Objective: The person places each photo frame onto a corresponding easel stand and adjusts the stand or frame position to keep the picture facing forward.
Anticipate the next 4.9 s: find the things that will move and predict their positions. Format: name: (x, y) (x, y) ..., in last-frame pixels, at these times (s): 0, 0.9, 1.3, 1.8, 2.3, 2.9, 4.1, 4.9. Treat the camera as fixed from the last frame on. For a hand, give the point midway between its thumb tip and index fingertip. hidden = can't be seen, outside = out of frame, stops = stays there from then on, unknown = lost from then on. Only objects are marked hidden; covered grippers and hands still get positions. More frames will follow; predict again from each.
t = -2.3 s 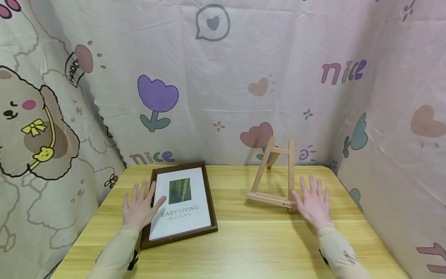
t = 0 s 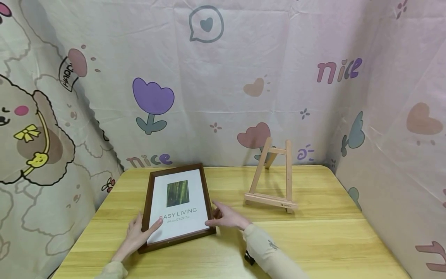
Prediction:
brown wooden photo frame: (178, 206) (177, 205) (177, 205) (177, 206) (178, 203) (178, 196) (179, 186) (182, 177)
left hand: (142, 219) (144, 232) (141, 235) (141, 235) (141, 234) (141, 230) (142, 221) (146, 214)
right hand: (204, 214) (202, 228) (202, 228) (201, 228) (201, 223) (202, 216) (207, 209) (212, 202)

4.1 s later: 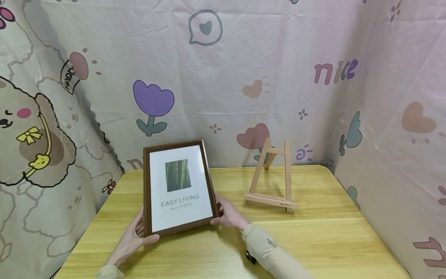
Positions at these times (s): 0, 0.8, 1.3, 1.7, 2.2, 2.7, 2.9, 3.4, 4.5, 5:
brown wooden photo frame: (179, 187) (182, 177) (186, 172) (191, 169) (198, 166) (204, 163) (207, 161) (214, 159) (233, 158) (240, 156)
left hand: (143, 222) (147, 215) (152, 209) (157, 206) (164, 203) (170, 199) (174, 198) (180, 196) (198, 191) (205, 189)
right hand: (207, 209) (213, 202) (217, 199) (222, 197) (228, 196) (234, 194) (237, 194) (244, 194) (261, 194) (268, 194)

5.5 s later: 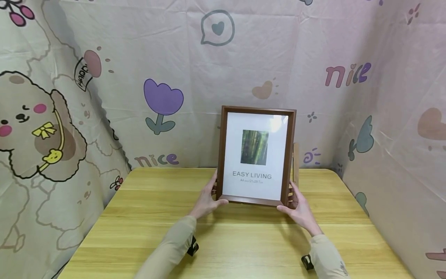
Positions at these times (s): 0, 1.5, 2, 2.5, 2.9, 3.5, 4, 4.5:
brown wooden photo frame: (254, 156) (274, 154) (280, 154) (282, 156) stops
small wooden easel stand: (296, 175) (296, 175) (296, 175) (296, 175) (296, 175) (296, 175) (296, 175) (274, 198)
left hand: (219, 186) (237, 181) (241, 181) (245, 183) (246, 183) stops
right hand: (281, 195) (298, 193) (302, 192) (304, 193) (305, 193) (300, 200) stops

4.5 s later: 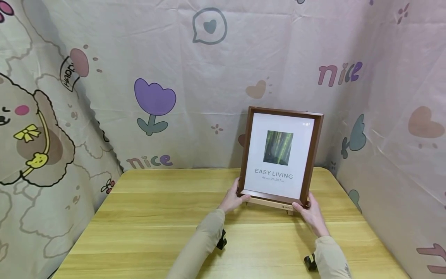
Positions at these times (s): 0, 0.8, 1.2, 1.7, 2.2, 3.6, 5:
brown wooden photo frame: (277, 157) (274, 157) (271, 157) (267, 157) (264, 156) (249, 156) (233, 156)
small wooden easel stand: (269, 204) (266, 204) (264, 205) (262, 204) (259, 204) (248, 204) (234, 205)
left hand: (241, 187) (237, 188) (234, 189) (231, 189) (228, 190) (215, 192) (201, 194)
right hand: (294, 199) (291, 199) (289, 199) (287, 197) (283, 197) (273, 193) (257, 191)

